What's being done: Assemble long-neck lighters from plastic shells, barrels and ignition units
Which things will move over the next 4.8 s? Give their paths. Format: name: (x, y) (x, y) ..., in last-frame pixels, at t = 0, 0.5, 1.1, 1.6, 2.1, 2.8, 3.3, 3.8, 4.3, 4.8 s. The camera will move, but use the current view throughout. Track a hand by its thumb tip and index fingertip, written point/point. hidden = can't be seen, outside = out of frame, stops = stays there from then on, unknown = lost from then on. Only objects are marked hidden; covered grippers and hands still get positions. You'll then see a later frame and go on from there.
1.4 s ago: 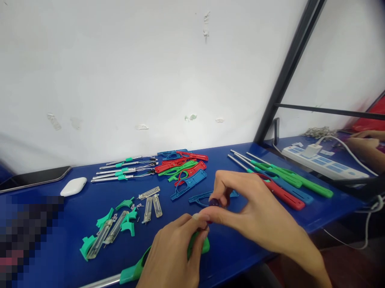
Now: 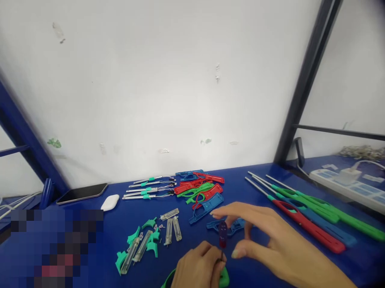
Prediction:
screwdriver with red and clear purple handle: (223, 240) (235, 241) (231, 254) (228, 258) (227, 254) (222, 248) (224, 250) (235, 240) (241, 237) (235, 252)
green long-neck lighter: (172, 280) (169, 278) (165, 285) outside outside outside (164, 285) outside outside outside
left hand: (214, 263)/(224, 263) (215, 263)/(226, 263) outside/(223, 261) outside/(222, 258) outside/(221, 256) (220, 283)/(220, 253) (217, 279)/(217, 251) (217, 275)/(214, 242) (218, 270)/(220, 248) (208, 262)/(213, 240)
right hand: (225, 244)/(217, 223) (223, 246)/(237, 246) (213, 236)/(248, 240) (222, 241)/(221, 251) (215, 230)/(243, 242) (214, 231)/(215, 242) (203, 235)/(239, 236) (217, 213)/(248, 226) (246, 239)/(247, 238) (242, 250)/(244, 247)

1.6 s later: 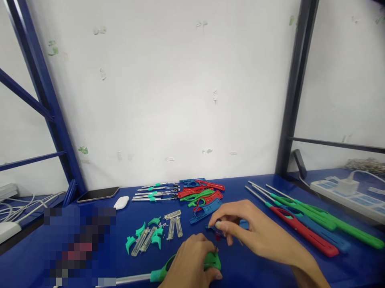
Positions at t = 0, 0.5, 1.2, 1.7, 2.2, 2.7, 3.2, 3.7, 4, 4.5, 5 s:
screwdriver with red and clear purple handle: (218, 236) (217, 235) (213, 230) (216, 232) (225, 224) (234, 231) (230, 248) stops
green long-neck lighter: (167, 270) (166, 270) (164, 271) (167, 265) (169, 266) (169, 267) (169, 268) (219, 230) (233, 219) (274, 220) (272, 218)
left hand: (218, 283)/(219, 254) (215, 283)/(218, 254) (216, 275)/(217, 250) (214, 274)/(215, 250) (214, 270)/(212, 241) (214, 264)/(217, 246) (206, 257)/(212, 239) unknown
right hand: (213, 222)/(212, 232) (209, 217)/(230, 225) (207, 216)/(209, 228) (199, 220)/(229, 223) (211, 203)/(237, 216) (238, 231)/(240, 232) (236, 246)/(238, 243) (223, 239)/(242, 262) (238, 228)/(255, 245) (271, 215)/(274, 215) (258, 206)/(256, 204)

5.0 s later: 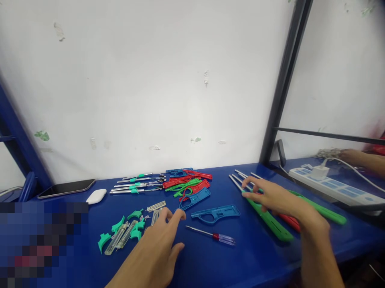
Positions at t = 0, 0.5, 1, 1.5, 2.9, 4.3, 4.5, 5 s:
blue plastic lighter shell half: (217, 213) (215, 214) (213, 217) (198, 241) (184, 268) (175, 274) (175, 271) (172, 262)
metal barrel with teal collar and wired igniter: (134, 191) (134, 191) (134, 191) (135, 192) hidden outside outside outside
left hand: (171, 240)/(183, 222) (171, 238)/(177, 237) (141, 216)/(147, 216) (135, 202)/(133, 193) unknown
right hand: (244, 194)/(242, 192) (230, 216)/(224, 204) (234, 223)/(232, 215) (217, 228)/(217, 229) (199, 258)/(195, 262) (201, 258)/(200, 269) (201, 258)/(200, 270) (195, 268)/(194, 266)

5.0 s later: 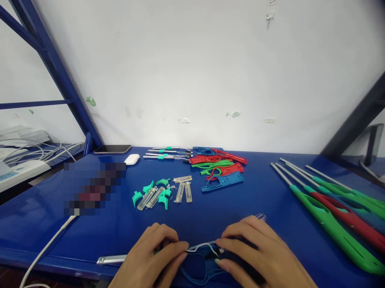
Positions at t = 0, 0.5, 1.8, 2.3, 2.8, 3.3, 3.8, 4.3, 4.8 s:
blue plastic lighter shell half: (213, 266) (213, 263) (212, 258) stops
teal plastic trigger: (163, 201) (163, 201) (165, 205) (167, 203) (192, 252) (196, 257) (198, 261) (198, 260) (202, 258)
left hand: (177, 251)/(189, 245) (177, 246)/(190, 244) (161, 209)/(174, 207) (164, 203)/(170, 204) (186, 250)/(197, 250) (183, 254)/(196, 261) (178, 255)/(194, 248) (163, 252)/(191, 246) (181, 252)/(193, 259)
right hand: (224, 254)/(221, 248) (222, 246)/(216, 250) (221, 260)/(218, 262) (221, 260)/(217, 261) (219, 260)/(218, 263) (220, 257)/(219, 263) stops

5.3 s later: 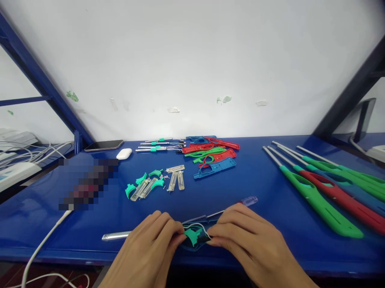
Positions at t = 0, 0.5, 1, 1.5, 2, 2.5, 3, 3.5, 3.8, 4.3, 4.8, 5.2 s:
teal plastic trigger: (193, 236) (193, 236) (196, 234) (198, 236) (198, 237) (198, 233) (199, 230) stops
left hand: (174, 231)/(184, 240) (173, 230)/(183, 239) (183, 230)/(185, 235) (185, 229)/(188, 234) (186, 230)/(188, 235) (182, 228)/(188, 230) (178, 226)/(191, 224) (174, 225)/(190, 221) (169, 225)/(190, 218) (177, 233)/(192, 218) (175, 235)/(190, 216) (175, 233)/(193, 218)
right hand: (213, 237)/(209, 241) (213, 232)/(209, 239) (215, 234)/(211, 239) (215, 234)/(210, 242) (215, 234)/(213, 248) (209, 236)/(211, 242) (211, 231)/(208, 233) (212, 231)/(206, 232) (212, 230)/(207, 234) (210, 230)/(208, 232) (213, 227)/(210, 235) (215, 228)/(207, 236)

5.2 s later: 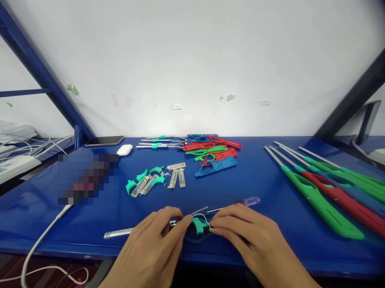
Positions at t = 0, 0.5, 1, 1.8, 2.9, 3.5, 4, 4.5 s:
left hand: (176, 230)/(194, 215) (181, 240)/(201, 221) (182, 244)/(202, 225) (181, 249)/(202, 227) (163, 220)/(176, 224) (149, 236)/(187, 219) (143, 234)/(186, 224) (144, 231)/(184, 219)
right hand: (216, 226)/(208, 234) (216, 231)/(209, 238) (218, 234)/(211, 243) (218, 234)/(211, 243) (209, 208)/(197, 212) (215, 215)/(198, 220) (215, 218)/(198, 223) (212, 218)/(199, 221)

